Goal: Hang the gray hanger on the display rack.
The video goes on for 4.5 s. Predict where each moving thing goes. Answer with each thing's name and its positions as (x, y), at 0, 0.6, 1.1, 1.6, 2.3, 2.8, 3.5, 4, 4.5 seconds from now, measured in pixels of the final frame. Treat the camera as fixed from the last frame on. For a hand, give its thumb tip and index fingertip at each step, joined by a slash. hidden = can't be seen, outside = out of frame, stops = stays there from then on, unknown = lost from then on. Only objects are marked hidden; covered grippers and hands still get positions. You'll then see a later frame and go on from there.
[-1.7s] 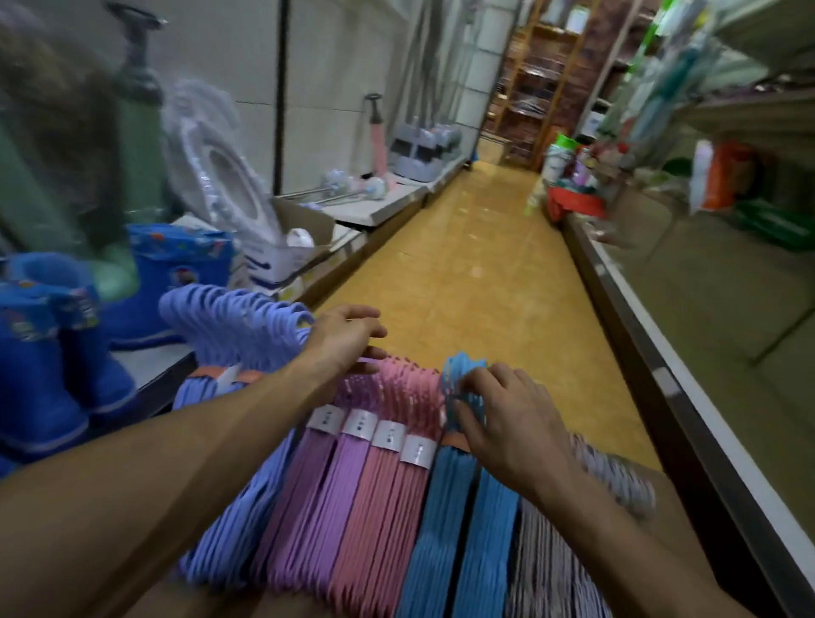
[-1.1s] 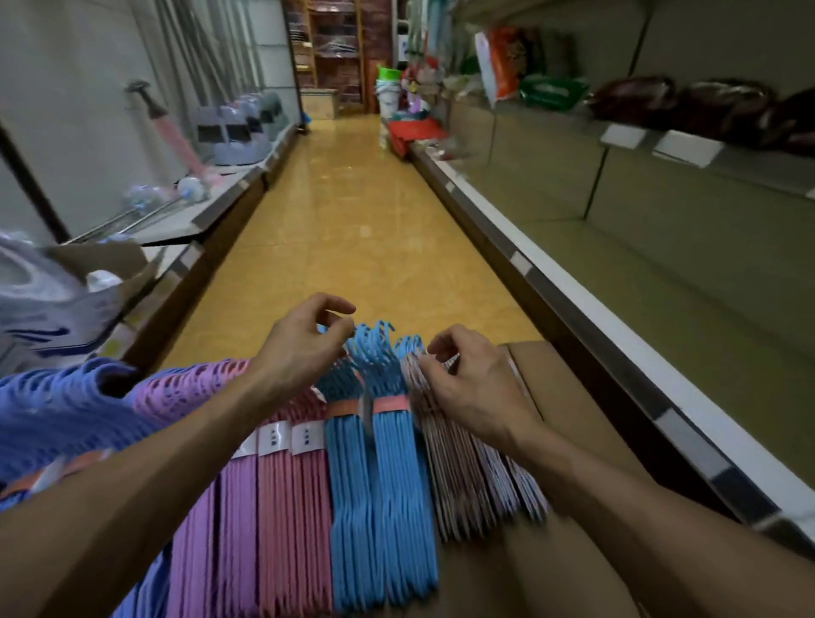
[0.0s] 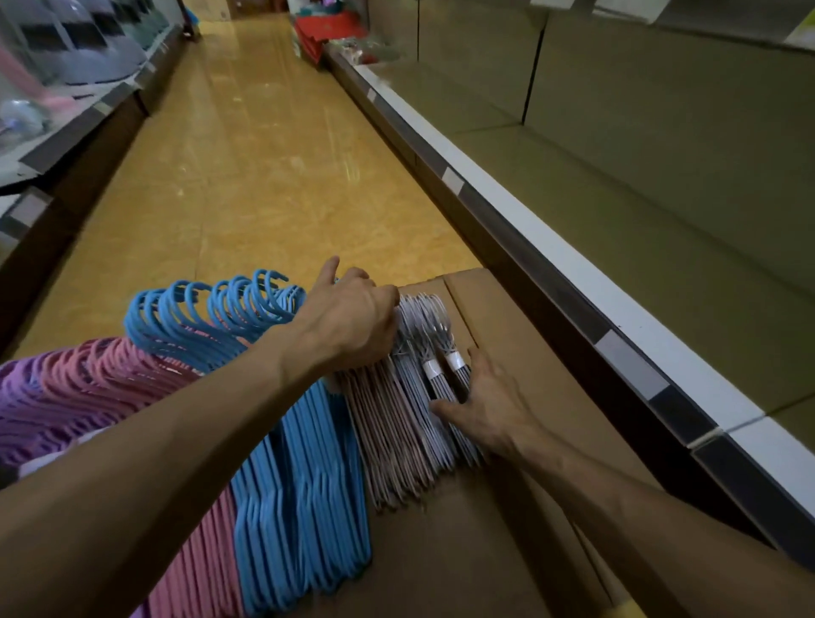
bundle of gray hangers: (433, 376) (440, 343) (428, 332) (449, 304) (342, 161) (198, 187) hidden hidden hidden
left hand: (396, 308)/(383, 305) (436, 308)/(438, 295) (417, 294)/(422, 280) (390, 263)/(396, 249) (309, 188)/(315, 187) (186, 191)/(192, 172) outside unknown
right hand: (427, 400)/(471, 342) (415, 388)/(483, 334) (417, 385)/(473, 334) (455, 353)/(490, 302) (400, 264)/(413, 183) (360, 271)/(330, 209) outside unknown

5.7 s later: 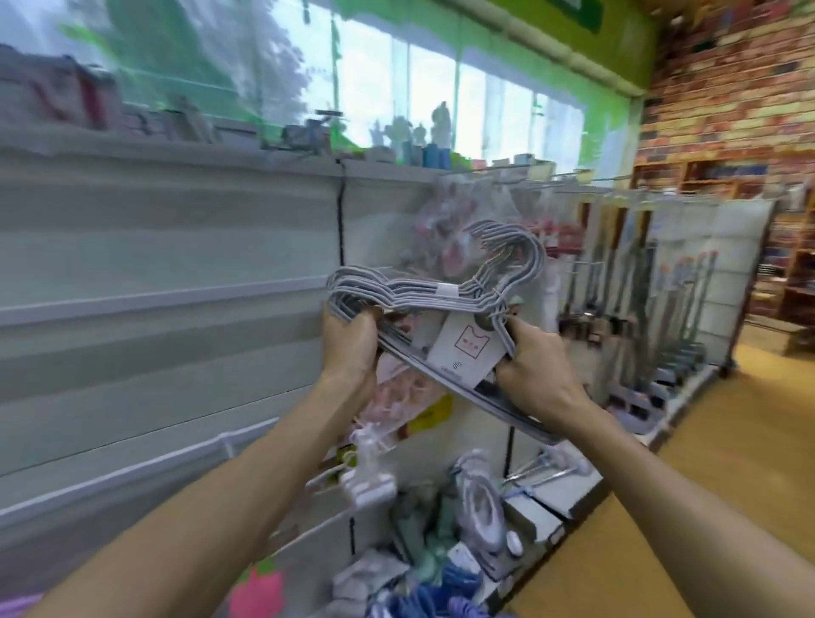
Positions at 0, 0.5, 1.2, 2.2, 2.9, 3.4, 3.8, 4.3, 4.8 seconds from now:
bundle of gray hangers: (452, 331) (146, 340) outside outside outside outside outside outside outside
left hand: (389, 312)/(395, 287) (27, 331)/(27, 299) outside outside outside outside outside outside outside
right hand: (493, 357)/(487, 335) (232, 361)/(201, 328) outside outside outside outside outside outside outside

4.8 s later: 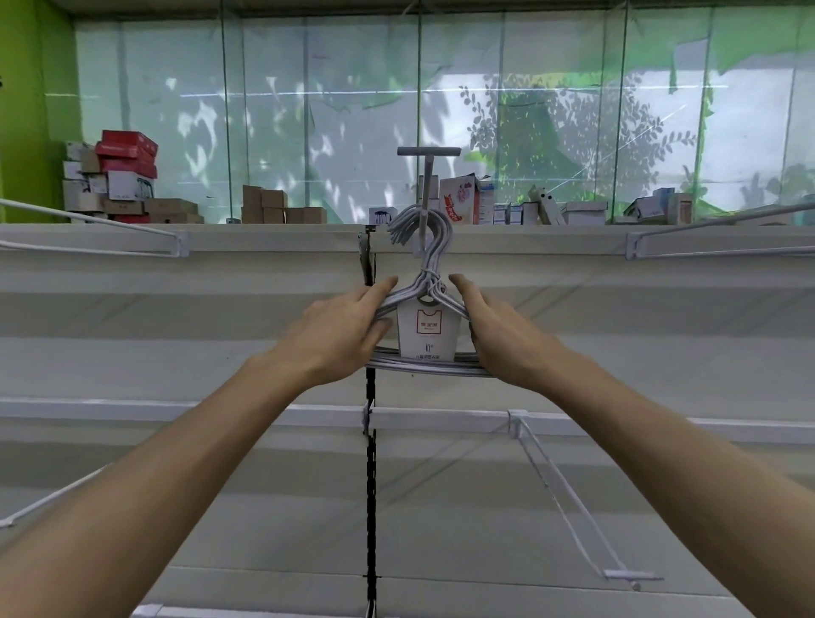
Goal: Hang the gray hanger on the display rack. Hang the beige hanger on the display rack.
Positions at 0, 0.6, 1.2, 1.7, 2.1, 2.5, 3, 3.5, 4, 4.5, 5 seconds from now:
left hand: (389, 313)/(396, 267) (384, 303)/(397, 274) (378, 332)/(384, 298) (430, 348)/(442, 323) (736, 461)/(746, 422) unknown
right hand: (476, 328)/(450, 270) (470, 326)/(447, 290) (500, 334)/(486, 314) (569, 371)/(558, 353) outside/(809, 505) unknown

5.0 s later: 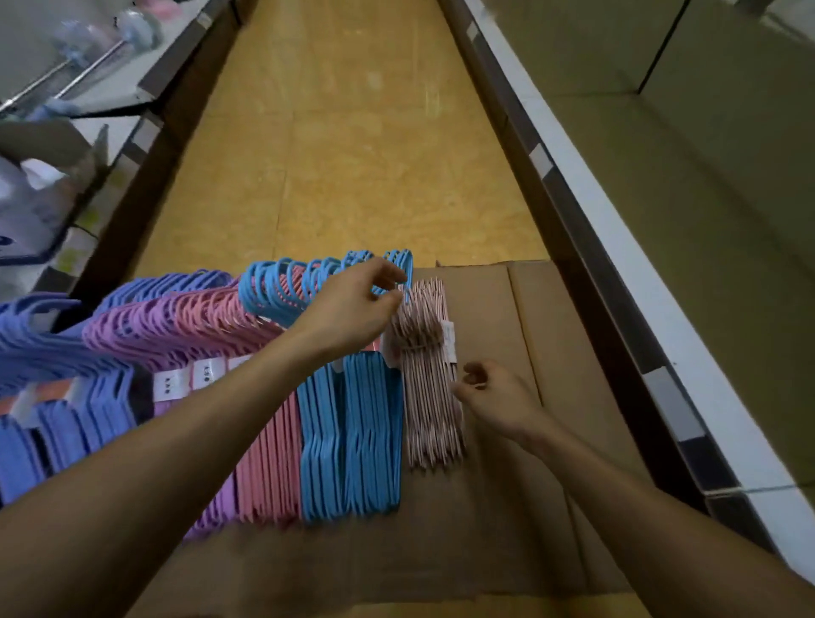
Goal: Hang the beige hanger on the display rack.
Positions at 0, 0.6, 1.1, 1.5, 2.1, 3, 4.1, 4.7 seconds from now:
bundle of beige hangers: (428, 370) (455, 366) (488, 331) (485, 284) (411, 102) hidden hidden hidden
left hand: (400, 289)/(404, 277) (405, 268)/(404, 277) (429, 249)/(432, 250) (427, 240)/(420, 248) (241, 39)/(275, 71) unknown
right hand: (453, 380)/(458, 370) (419, 377)/(475, 356) (482, 355)/(519, 323) (513, 323)/(515, 295) (498, 146)/(484, 106) unknown

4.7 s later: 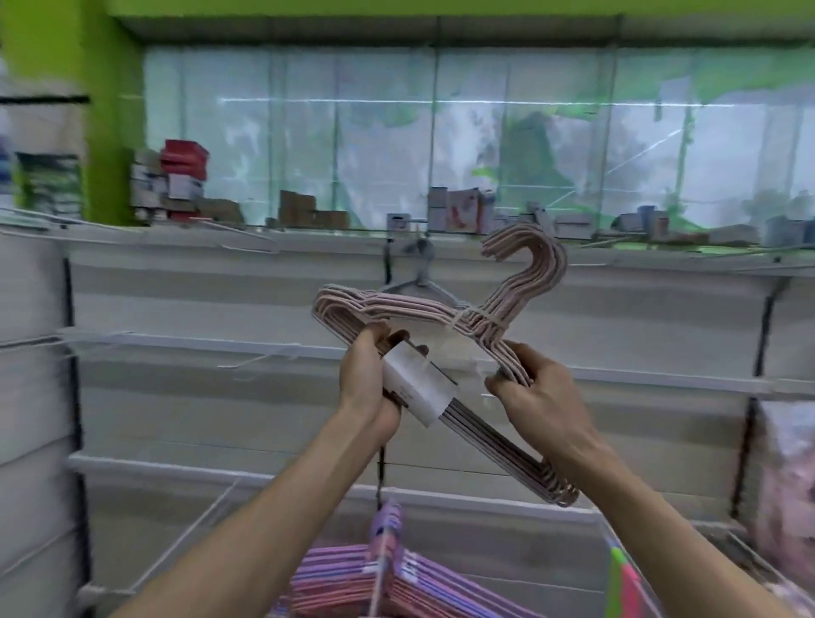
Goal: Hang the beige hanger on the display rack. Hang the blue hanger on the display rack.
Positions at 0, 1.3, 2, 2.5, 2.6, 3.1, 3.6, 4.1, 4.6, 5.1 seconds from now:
bundle of beige hangers: (452, 357) (252, 291) (256, 286) (266, 296) (269, 295) (265, 294) (243, 290) (243, 290) hidden hidden
left hand: (396, 330)/(409, 334) (217, 289)/(217, 287) (229, 292)/(233, 289) (246, 312)/(246, 306) (249, 311)/(248, 306) (241, 303)/(245, 306) (213, 306)/(219, 305) (252, 313)/(257, 318) (399, 393)/(423, 399) outside
right hand: (491, 379)/(480, 357) (274, 292)/(268, 291) (274, 283)/(273, 285) (284, 292)/(281, 292) (288, 291)/(284, 292) (291, 294)/(291, 292) (280, 288)/(289, 274) (311, 297)/(320, 294) (515, 346)/(521, 337) outside

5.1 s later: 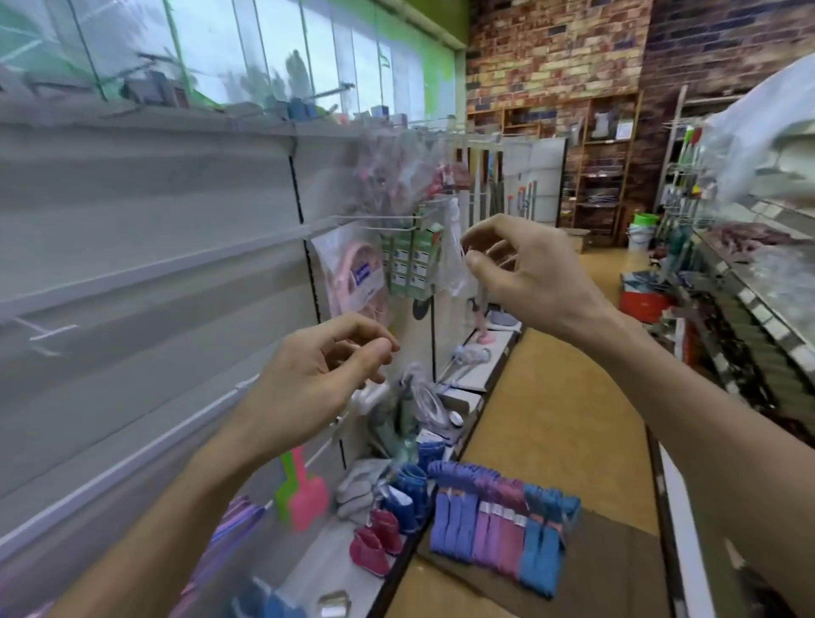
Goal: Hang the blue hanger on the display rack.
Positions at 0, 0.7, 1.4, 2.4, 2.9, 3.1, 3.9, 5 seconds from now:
bundle of bright blue hangers: (545, 535) (545, 535) (545, 535) (545, 535) (543, 538) (545, 540) (574, 555) (584, 552)
left hand: (390, 345)/(395, 351) (505, 342)/(509, 346) (531, 409)/(538, 409) (529, 535)/(529, 533) (526, 531)/(533, 526) (528, 533)/(533, 528) (567, 540)/(562, 537) (573, 537)/(579, 531)
right hand: (472, 251)/(467, 240) (578, 295)/(575, 292) (596, 394)/(593, 389) (563, 532)/(563, 533) (536, 551)/(547, 543) (541, 554)/(546, 547) (574, 573)/(579, 567) (579, 573)/(609, 567)

